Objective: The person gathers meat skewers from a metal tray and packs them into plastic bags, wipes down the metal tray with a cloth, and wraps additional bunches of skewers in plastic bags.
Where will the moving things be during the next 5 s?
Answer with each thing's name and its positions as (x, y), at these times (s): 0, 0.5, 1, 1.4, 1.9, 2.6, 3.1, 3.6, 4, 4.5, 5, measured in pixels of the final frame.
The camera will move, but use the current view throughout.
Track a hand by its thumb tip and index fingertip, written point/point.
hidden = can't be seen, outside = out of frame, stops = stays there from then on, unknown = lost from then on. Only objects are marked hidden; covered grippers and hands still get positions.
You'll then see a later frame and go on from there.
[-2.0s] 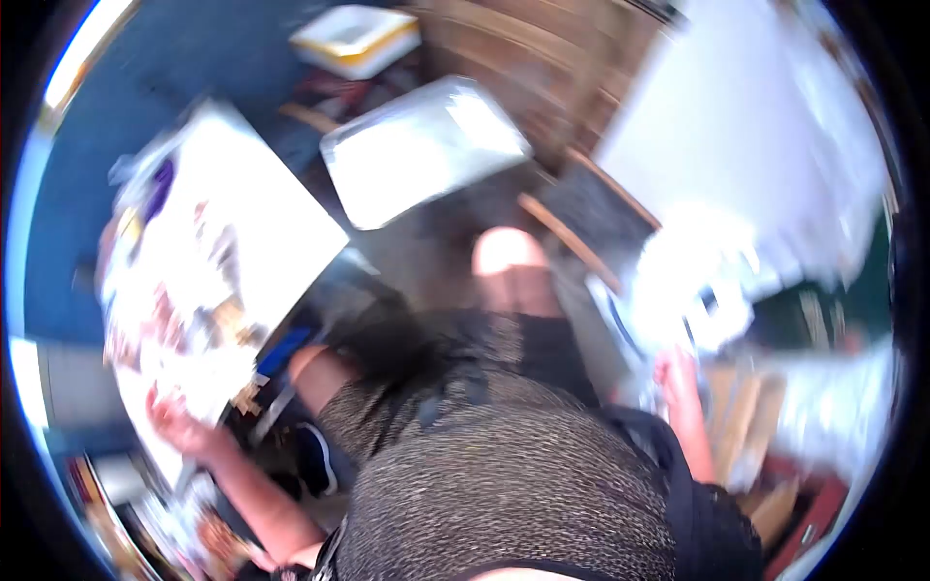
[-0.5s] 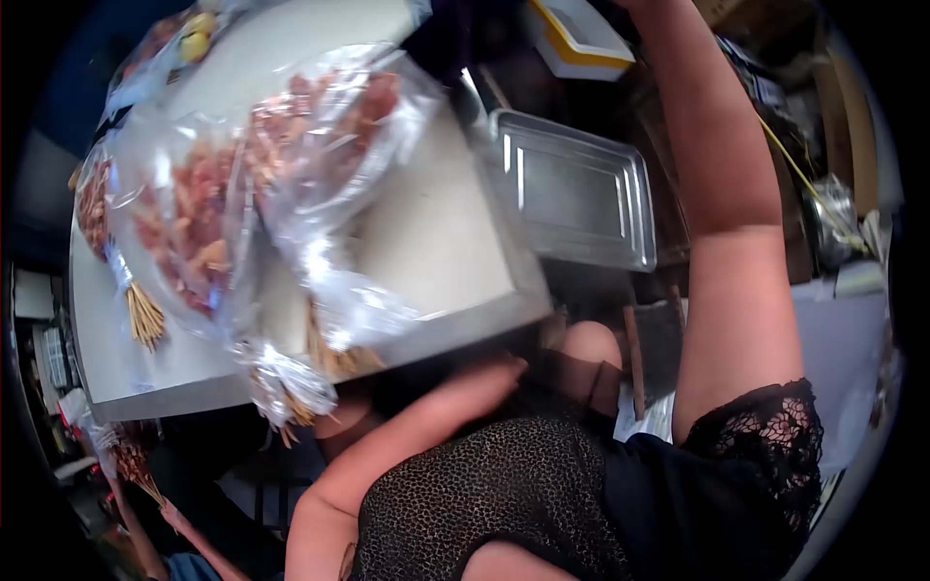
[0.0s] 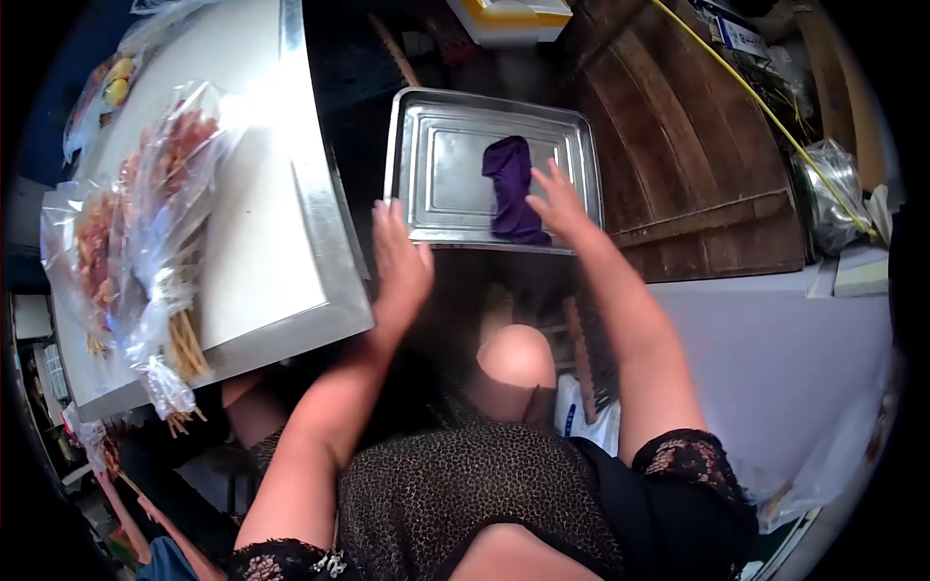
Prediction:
rectangular metal tray: (491, 170) (496, 180) (495, 181) (498, 177) (498, 175) (506, 185) (489, 165) (504, 183) (510, 191) stops
purple cloth: (511, 189) (437, 190) (550, 144) (440, 147) (421, 130) (565, 220) (567, 252) (517, 146) (487, 194) (495, 246) (469, 180)
left hand: (419, 243)/(394, 204) (401, 223)/(387, 207) (398, 224)/(384, 209) (399, 226)/(386, 211) (402, 223)/(386, 203) (404, 216)/(392, 205) (390, 217)/(379, 206) (408, 222)/(397, 210) (421, 232)/(376, 219) (424, 354)/(453, 347) (353, 417)/(371, 389)
right hand: (528, 202)/(533, 169) (439, 209)/(434, 189) (545, 149)/(548, 139) (463, 150)/(458, 144) (422, 140)/(424, 121) (586, 228)/(587, 222) (582, 243)/(582, 246) (488, 144)/(495, 131) (496, 171)/(483, 169) (476, 321)/(485, 276) (300, 411)/(286, 331)

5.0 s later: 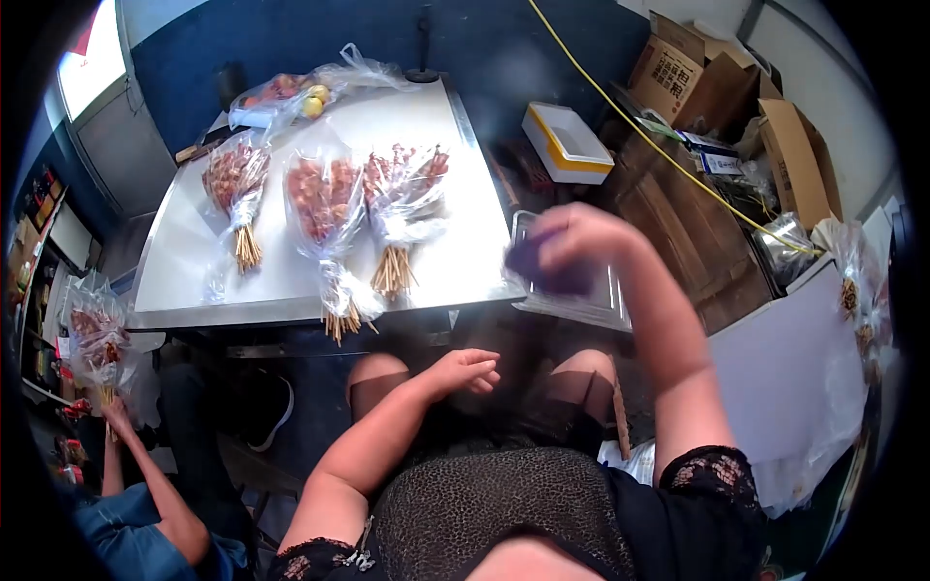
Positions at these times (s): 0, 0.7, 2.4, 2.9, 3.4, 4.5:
purple cloth: (552, 261) (396, 100) stops
left hand: (492, 363)/(496, 358) (528, 366)/(532, 353) (244, 334)/(245, 326) (212, 289)/(219, 284) (213, 314)/(218, 305) (378, 548)/(366, 502)
right hand: (547, 261)/(532, 243) (564, 365)/(571, 346) (581, 364)/(583, 353) (567, 340)/(568, 334) (555, 333)/(556, 326) (383, 492)/(330, 439)

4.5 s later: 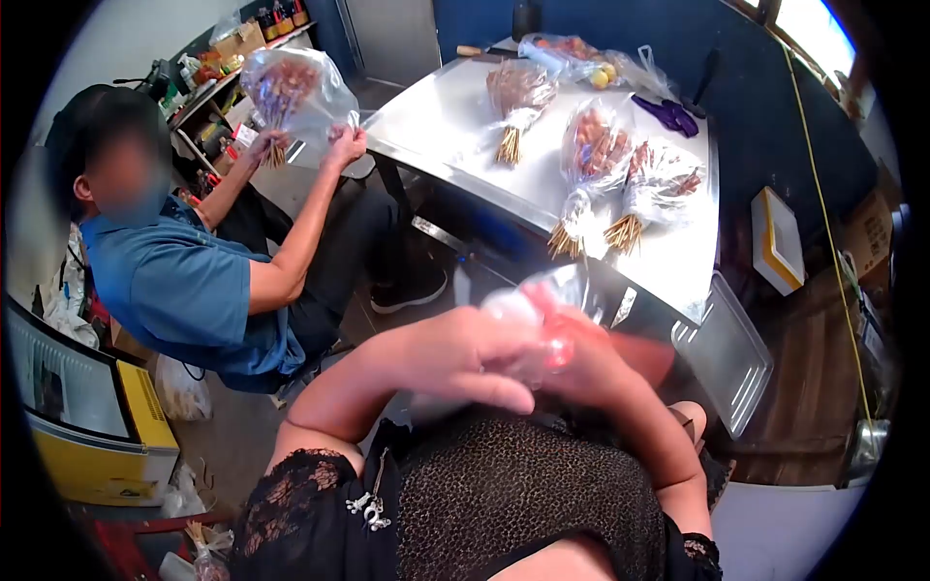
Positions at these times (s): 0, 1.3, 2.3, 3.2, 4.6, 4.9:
stack of plastic bags with red tie: (516, 322) (514, 349) (464, 308) (504, 116) (509, 137) (509, 137)
clear plastic bag: hidden (616, 348) (664, 349) (683, 368) (692, 390) (721, 379)
left hand: (515, 400)/(541, 355) (540, 380)/(529, 286) (486, 290)/(499, 260) (569, 167)/(575, 99) (738, 368)/(749, 360) (729, 384)/(748, 371)
right hand: (528, 375)/(532, 300) (650, 368)/(651, 361) (716, 357)/(714, 360) (722, 387)/(715, 385) (733, 399)/(754, 374) (711, 386)/(715, 396)

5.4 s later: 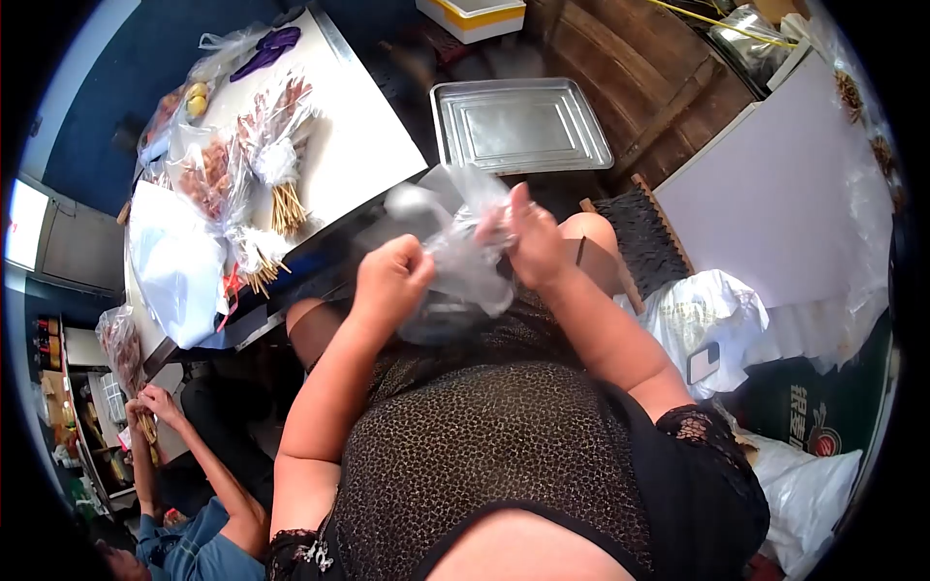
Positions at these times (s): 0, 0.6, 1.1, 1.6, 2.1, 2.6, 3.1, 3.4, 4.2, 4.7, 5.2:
clear plastic bag: (453, 250) (524, 264) (545, 246) (527, 259) (476, 271) (347, 270) (431, 267) (429, 290) (396, 279) (425, 306) (429, 302)
bagged bunch of meat skewers: (278, 145) (278, 145) (278, 145) (278, 145) (278, 145) (277, 129) (360, 135) (330, 136) (344, 141) (358, 182) (352, 149)
bagged bunch of meat skewers: hidden hidden hidden hidden hidden outside (338, 31) (343, 110) (346, 119) (392, 165) (379, 129)
left hand: (426, 261)/(413, 268) (483, 261)/(491, 205) (416, 262)/(419, 234) (400, 278)/(400, 254) (361, 292)/(381, 260) (299, 191)/(281, 202) (424, 198)/(399, 187) (414, 237)/(408, 207) (372, 163)/(399, 171) (414, 223)/(420, 213) (395, 200)/(404, 199)
right hand: (520, 189)/(490, 226) (547, 227)/(534, 226) unknown

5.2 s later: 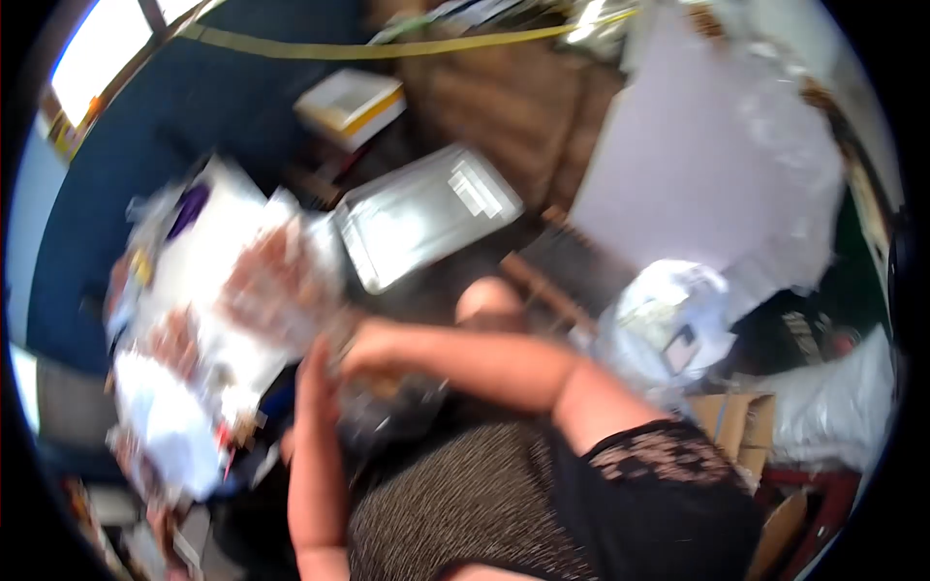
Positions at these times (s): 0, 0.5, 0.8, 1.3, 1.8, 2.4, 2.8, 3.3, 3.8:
clear plastic bag: (389, 407) (389, 407) (389, 407) (389, 407) (389, 407) (389, 407) (389, 407) (374, 463) (374, 529)
bagged bunch of meat skewers: (276, 302) (266, 288) (263, 283) (265, 283) (265, 284) (279, 291) (278, 297) (264, 291) (273, 292)
bagged bunch of meat skewers: (288, 283) (282, 273) (279, 268) (278, 268) (279, 266) (278, 274) (271, 280) (266, 289) (265, 293)
left hand: (321, 339)/(332, 332) (301, 335)/(316, 324) (339, 384)/(336, 373) (392, 402)/(375, 359) (364, 383)/(349, 352) (311, 330)/(307, 325) (302, 408)/(276, 372) (367, 563)/(331, 538) outside
right hand: (347, 376)/(339, 358) (331, 363)/(329, 300) (331, 358)/(324, 298) (334, 354)/(327, 298) (332, 354)/(327, 294) (341, 340)/(319, 319) (333, 350)/(314, 326) (344, 326)/(339, 328) (335, 365)/(332, 365)

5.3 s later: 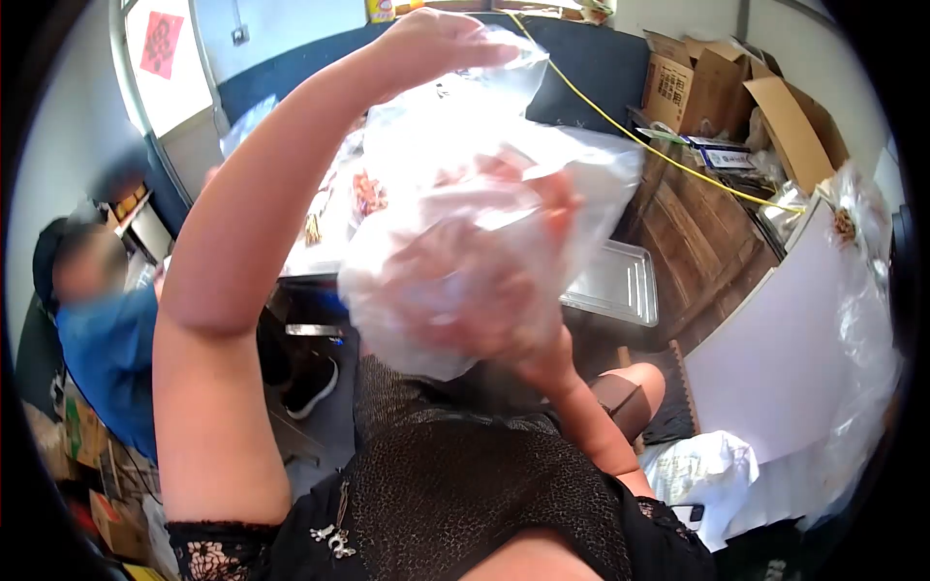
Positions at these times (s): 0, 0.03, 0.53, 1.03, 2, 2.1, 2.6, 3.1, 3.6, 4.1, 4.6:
clear plastic bag: (458, 94) (457, 95) (425, 85) (434, 82) (449, 199) (465, 180) (451, 172) (512, 199) (500, 190) (531, 188) (498, 208)
bagged bunch of meat skewers: (487, 225) (480, 222) (476, 222) (493, 213) (513, 267) (477, 261) (480, 253) (529, 272) (540, 265) (559, 247) (551, 222)
bagged bunch of meat skewers: (458, 276) (447, 276) (444, 265) (468, 258) (483, 314) (451, 302) (460, 292) (554, 279) (566, 267) (583, 254) (568, 220)
left hand: (502, 65)/(489, 65) (505, 68)/(492, 60) (269, 190)/(261, 199) (318, 108)/(311, 85) (383, 170)/(387, 159) (411, 159)/(404, 135) (403, 266)/(451, 219) (428, 261)/(430, 255) (399, 219)/(406, 210) (503, 263)/(504, 269) (415, 295)/(429, 287)
right hand: (500, 342)/(536, 286) (494, 347)/(537, 285) (488, 343)/(538, 278) (492, 339)/(538, 275) (520, 361)/(543, 313) (501, 355)/(534, 302) (500, 347)/(530, 291) (535, 355)/(560, 305) (536, 363)/(545, 326) (541, 341)/(556, 302) (535, 329)/(543, 282)

